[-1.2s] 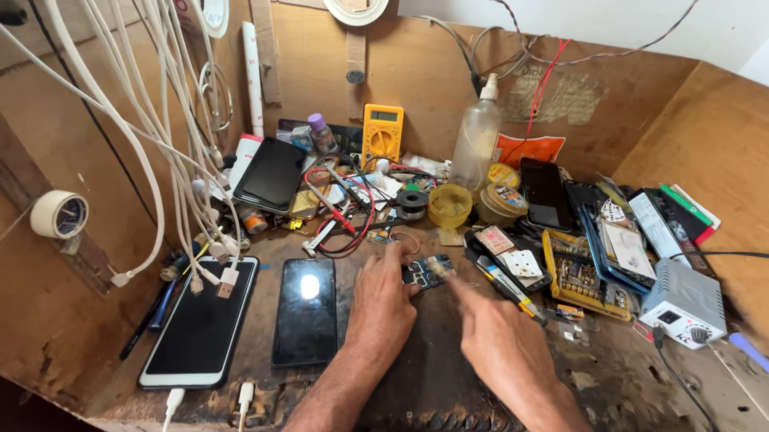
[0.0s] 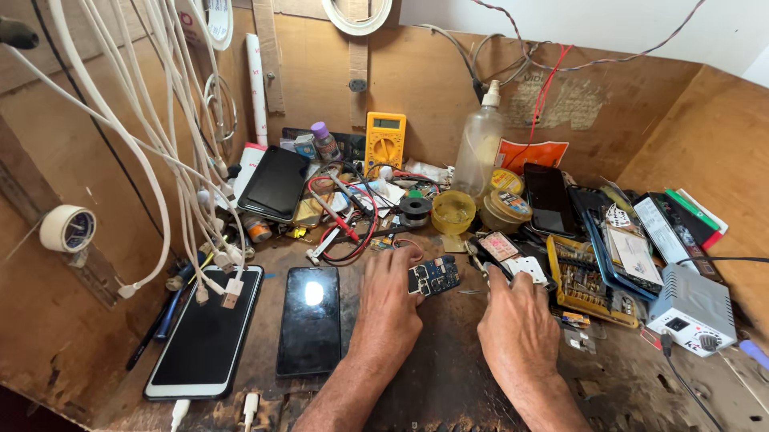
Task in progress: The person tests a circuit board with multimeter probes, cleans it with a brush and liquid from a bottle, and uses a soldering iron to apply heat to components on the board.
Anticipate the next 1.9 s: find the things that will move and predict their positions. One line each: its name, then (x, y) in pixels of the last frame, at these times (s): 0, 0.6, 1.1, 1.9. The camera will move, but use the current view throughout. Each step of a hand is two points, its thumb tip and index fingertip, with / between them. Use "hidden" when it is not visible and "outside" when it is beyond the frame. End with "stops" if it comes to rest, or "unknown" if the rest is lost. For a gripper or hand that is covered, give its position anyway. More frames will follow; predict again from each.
small blue circuit board: (434, 276) (451, 275) (432, 262) (433, 275)
small cleaning brush: (481, 260) (475, 252) (483, 258) (495, 267)
left hand: (417, 299)/(417, 254) (423, 279)/(430, 261) (416, 251)/(407, 221) (412, 253)/(413, 235)
right hand: (492, 297)/(499, 272) (467, 291)/(462, 261) (442, 304)/(448, 269) (473, 261)/(476, 254)

